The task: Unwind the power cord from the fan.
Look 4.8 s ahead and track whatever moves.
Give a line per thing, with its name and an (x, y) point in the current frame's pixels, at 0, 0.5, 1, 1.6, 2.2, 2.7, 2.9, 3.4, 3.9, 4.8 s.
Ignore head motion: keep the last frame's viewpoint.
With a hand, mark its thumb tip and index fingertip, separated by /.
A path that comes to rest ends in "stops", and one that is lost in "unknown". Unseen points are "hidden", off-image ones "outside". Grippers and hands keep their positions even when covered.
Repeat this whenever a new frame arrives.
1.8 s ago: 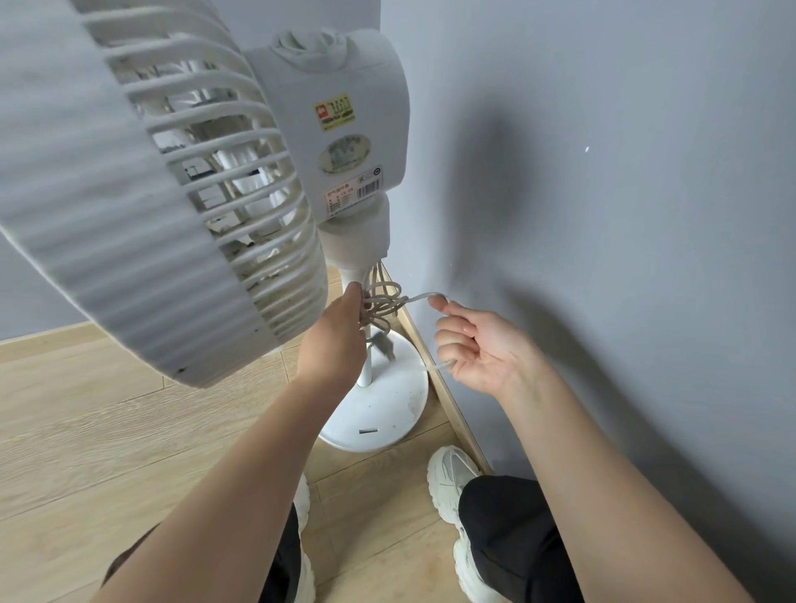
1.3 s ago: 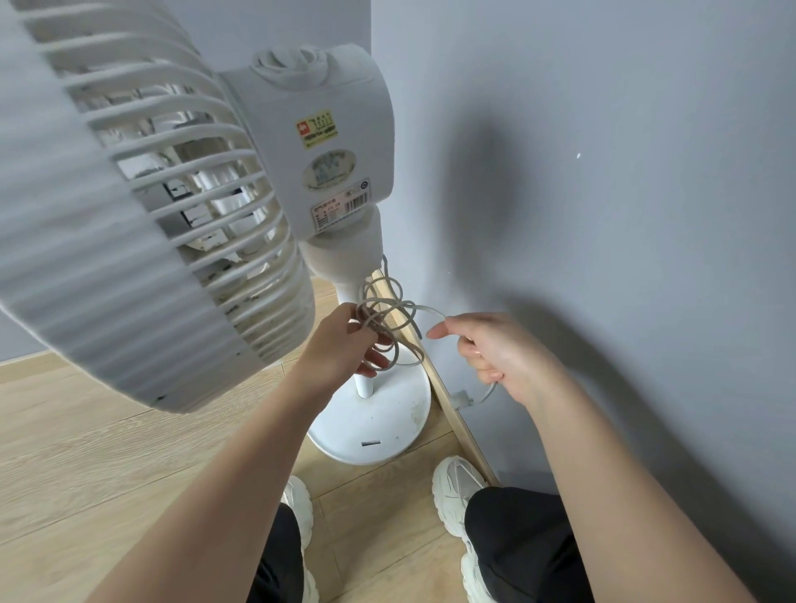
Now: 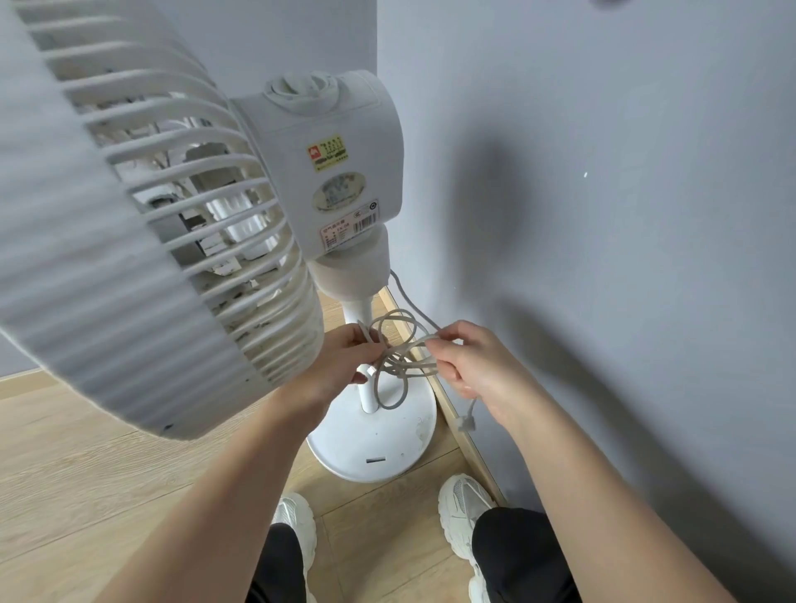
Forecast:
white fan power cord with plug: (397, 356) (389, 367) (391, 360) (389, 338) (391, 332) (399, 337) (400, 344) (386, 336) (392, 344) (379, 358)
left hand: (381, 349)/(387, 345) (363, 337)/(363, 349) (368, 332)/(372, 347) (370, 334)/(351, 354) (382, 331)/(358, 352) (393, 363)/(381, 355) (388, 376)/(389, 354) (357, 352)/(359, 353) (399, 388)/(385, 360) (353, 348)/(371, 340)
right hand: (429, 343)/(430, 347) (406, 343)/(418, 364) (416, 367)/(414, 377) (442, 316)/(443, 330) (451, 298)/(444, 310) (469, 288)/(455, 289) (466, 283)/(448, 284) (480, 281)/(464, 287) (485, 282)/(468, 292) (451, 329)/(439, 337)

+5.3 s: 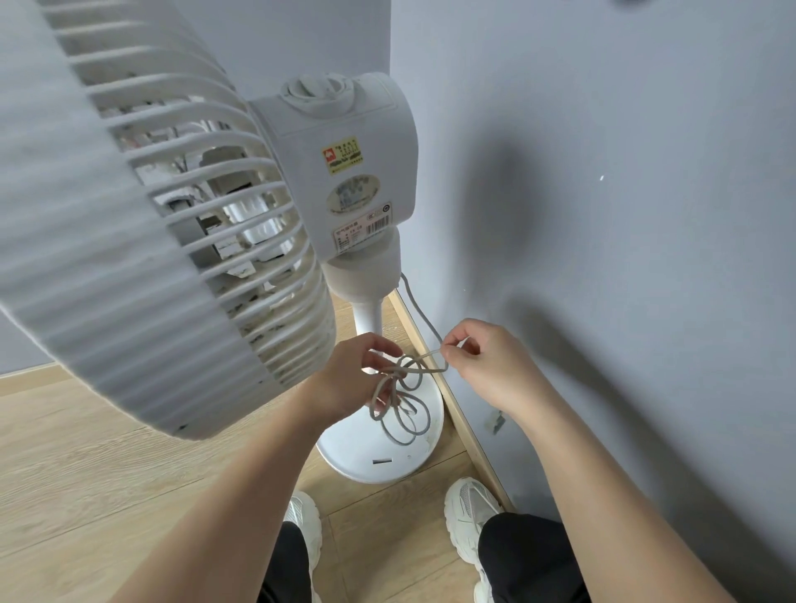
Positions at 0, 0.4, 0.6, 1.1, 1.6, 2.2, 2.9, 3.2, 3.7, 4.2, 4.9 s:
white fan power cord with plug: (400, 379) (400, 380) (393, 386) (407, 378) (401, 368) (415, 377) (424, 365) (431, 370) (435, 365) (433, 365) (441, 378)
left hand: (394, 377)/(398, 356) (396, 352)/(398, 349) (391, 354)/(390, 345) (399, 367)/(402, 342) (395, 345)/(391, 371) (408, 364)/(406, 370) (355, 350)/(371, 348) (388, 359)/(399, 331) (390, 338)/(408, 354) (359, 331)/(377, 340) (404, 347)/(404, 351)
right hand: (446, 343)/(439, 350) (436, 351)/(419, 359) (416, 345)/(428, 372) (429, 335)/(422, 359) (437, 325)/(422, 347) (409, 343)/(442, 372) (448, 343)/(441, 352) (441, 352)/(437, 356) (452, 348)/(444, 352) (457, 361)/(442, 364) (475, 356)/(457, 357)

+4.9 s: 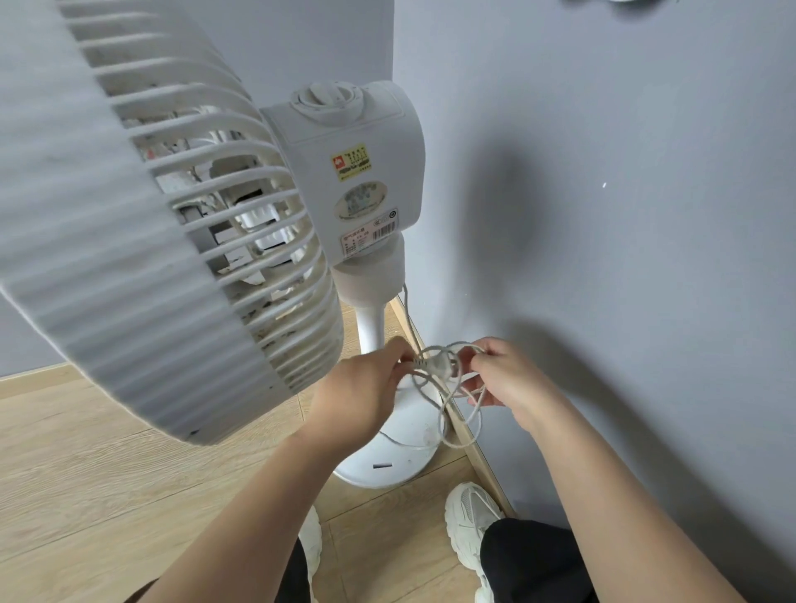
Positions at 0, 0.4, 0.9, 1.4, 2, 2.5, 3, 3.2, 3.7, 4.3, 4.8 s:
white fan power cord with plug: (444, 383) (464, 342) (458, 351) (449, 365) (443, 371) (436, 394) (423, 405) (436, 387) (455, 373) (464, 375) (467, 384)
left hand: (408, 352)/(408, 356) (376, 411)/(392, 412) (424, 381)/(428, 380) (416, 371)/(417, 378) (399, 325)/(392, 347) (389, 331)/(386, 321) (390, 335)/(377, 327) (385, 358)/(393, 344) (439, 403)/(426, 380) (360, 342)/(373, 355) (403, 432)/(369, 420)
right hand: (478, 361)/(460, 362) (480, 336)/(473, 324) (467, 331)/(457, 320) (455, 330)/(440, 334) (421, 384)/(428, 388) (408, 414)/(404, 415) (391, 424)/(390, 428) (415, 390)/(413, 404) (446, 348)/(439, 362) (438, 383)/(436, 388) (466, 406)/(463, 394)

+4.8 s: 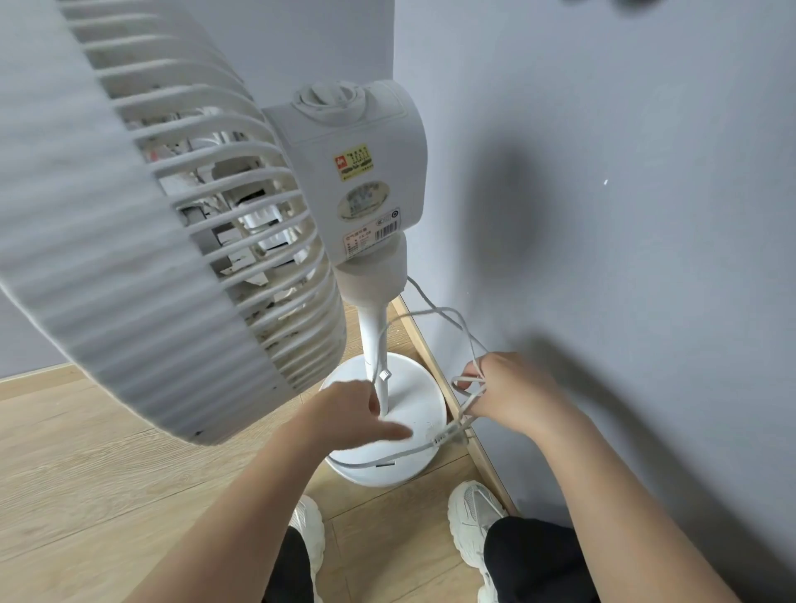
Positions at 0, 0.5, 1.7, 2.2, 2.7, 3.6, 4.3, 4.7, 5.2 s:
white fan power cord with plug: (470, 383) (468, 362) (467, 358) (475, 343) (489, 356) (469, 360) (473, 357) (435, 341) (436, 370)
left hand: (406, 431)/(372, 419) (390, 384)/(389, 404) (434, 361)/(399, 317) (443, 372)/(438, 359) (383, 356)/(358, 392) (314, 401)/(309, 430) (436, 385)/(429, 430) (330, 375)/(335, 387) unknown
right hand: (469, 405)/(466, 393) (462, 362)/(448, 365) (464, 347)/(467, 338) (493, 323)/(493, 321) (530, 301)/(523, 305) (548, 284)/(542, 287) (545, 271)/(547, 272) (536, 285)/(525, 289) (492, 350)/(485, 362)

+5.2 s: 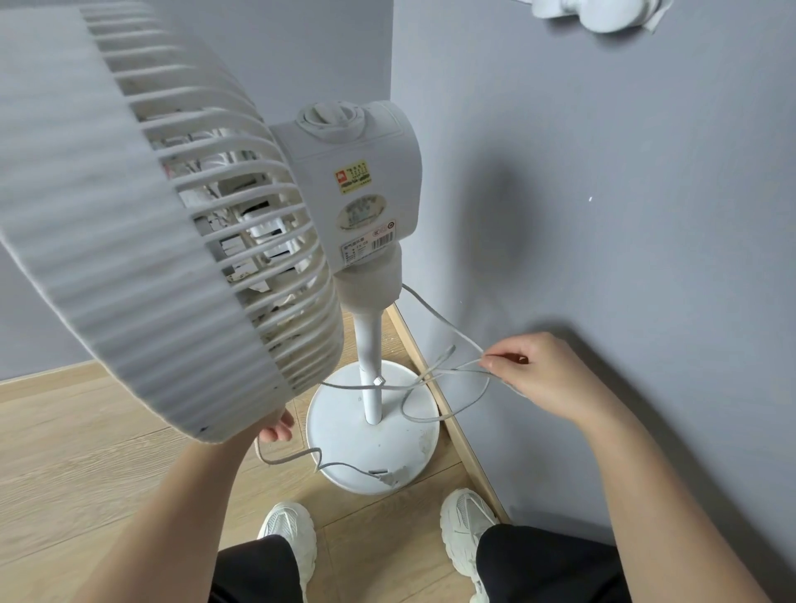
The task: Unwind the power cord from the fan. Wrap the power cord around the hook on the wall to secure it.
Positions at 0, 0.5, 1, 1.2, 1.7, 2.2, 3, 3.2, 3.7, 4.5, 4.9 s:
white fan power cord with plug: (429, 375) (422, 409) (427, 374) (410, 354) (381, 397) (420, 383) (506, 403) (546, 385) (540, 256) (505, 283) (478, 280)
right hand: (482, 356)/(476, 368) (439, 386)/(432, 393) (467, 323)/(461, 323) (456, 357)/(448, 359) (497, 307)/(487, 316) (500, 313)/(481, 322) (512, 287)/(506, 310) (521, 238)/(509, 263) (628, 34)/(635, 48) (584, 75)/(600, 72) (567, 34)/(545, 69)

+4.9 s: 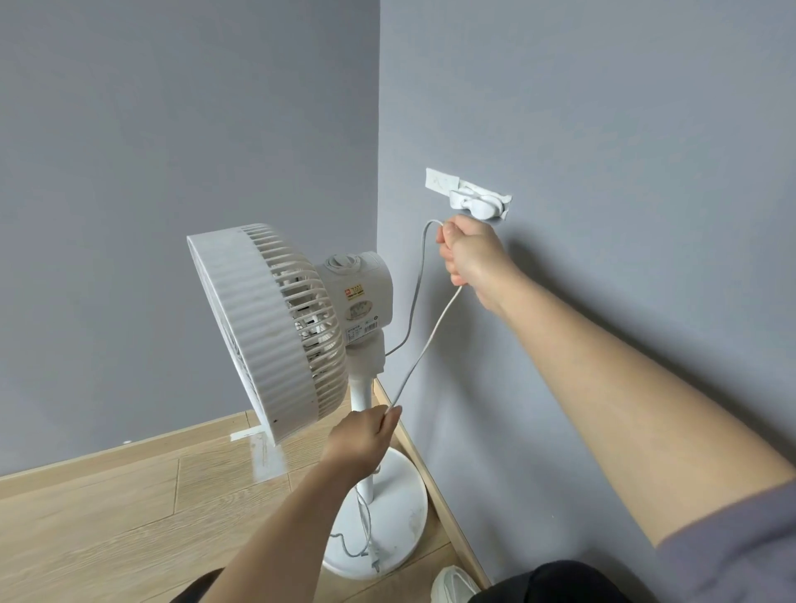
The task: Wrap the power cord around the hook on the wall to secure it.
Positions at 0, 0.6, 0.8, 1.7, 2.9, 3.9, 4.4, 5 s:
white fan power cord with plug: (425, 346) (431, 356) (451, 362) (525, 314) (498, 281) (462, 238) (454, 224) (464, 218)
left hand: (396, 403)/(376, 432) (387, 438)/(370, 431) (412, 442)/(402, 422) (439, 229)/(445, 241) (452, 231)/(460, 232) (444, 254)/(445, 270) (431, 210)/(434, 223) (437, 222)/(437, 235)
right hand: (453, 226)/(442, 243) (464, 212)/(455, 231) (472, 212)/(463, 230) (481, 195)/(476, 201) (488, 188)/(493, 180) (467, 204)/(470, 192) (471, 195)/(465, 186) (484, 166)/(460, 176)

